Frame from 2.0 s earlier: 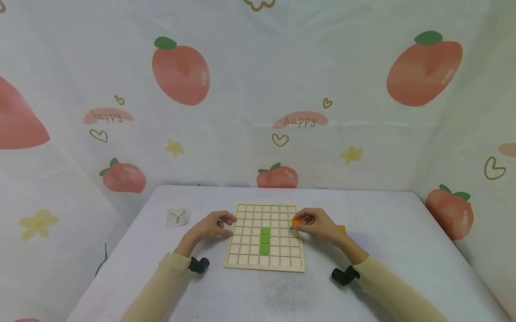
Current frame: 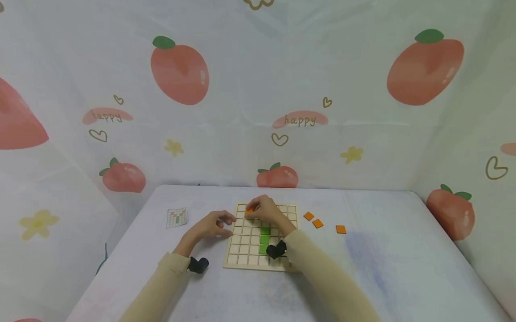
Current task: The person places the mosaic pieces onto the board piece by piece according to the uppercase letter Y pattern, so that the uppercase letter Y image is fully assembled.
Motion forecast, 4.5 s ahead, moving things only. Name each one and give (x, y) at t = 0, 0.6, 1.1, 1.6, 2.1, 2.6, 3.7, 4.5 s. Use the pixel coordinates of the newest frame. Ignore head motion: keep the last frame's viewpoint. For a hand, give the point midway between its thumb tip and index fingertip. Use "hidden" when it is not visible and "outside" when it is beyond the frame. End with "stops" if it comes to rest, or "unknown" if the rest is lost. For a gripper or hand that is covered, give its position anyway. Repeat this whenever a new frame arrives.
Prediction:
right hand: (243, 214) (243, 215) (243, 215) (252, 212) (273, 216) (300, 219) (338, 227) (338, 232)

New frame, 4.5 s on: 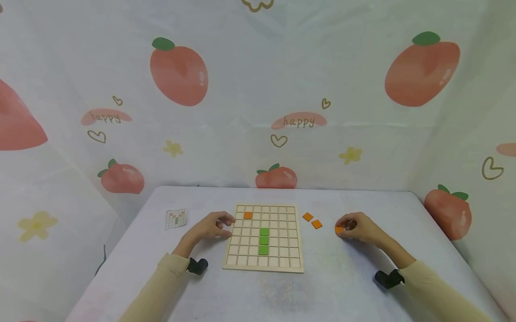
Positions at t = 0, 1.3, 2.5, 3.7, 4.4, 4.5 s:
orange square mosaic tile: (339, 230) (307, 215) (264, 217) (256, 222) stops
right hand: (337, 233) (305, 217) (260, 221) (251, 224) stops

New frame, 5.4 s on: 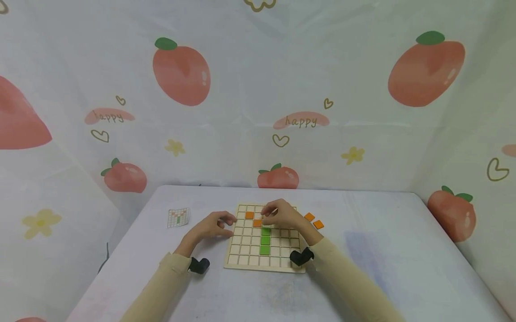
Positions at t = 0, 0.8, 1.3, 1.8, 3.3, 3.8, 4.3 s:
orange square mosaic tile: (318, 224) (318, 224) (318, 224) (318, 225) (318, 222) (313, 222) (294, 220)
right hand: (260, 222) (301, 225) (320, 226) (318, 228) (318, 226) (312, 226) (292, 224)

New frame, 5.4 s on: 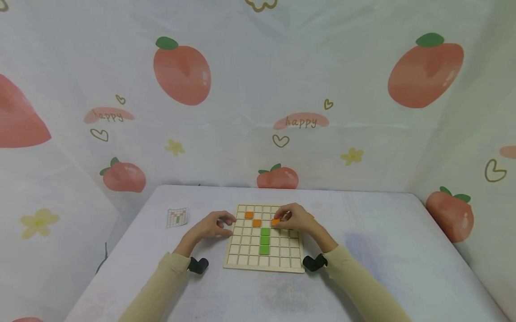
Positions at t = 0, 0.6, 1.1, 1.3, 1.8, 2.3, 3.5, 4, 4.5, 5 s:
right hand: (272, 225) (271, 226) (271, 226) (272, 226) (280, 224) (301, 224) (308, 219) stops

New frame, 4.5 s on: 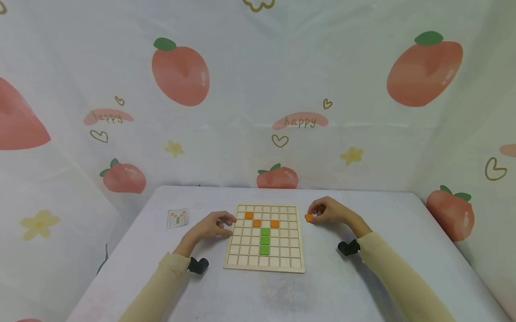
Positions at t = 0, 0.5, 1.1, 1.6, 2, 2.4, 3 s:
orange square mosaic tile: (309, 216) (308, 215) (301, 214) (290, 214) (285, 215) stops
right hand: (309, 220) (308, 218) (300, 217) (288, 217) (283, 218) stops

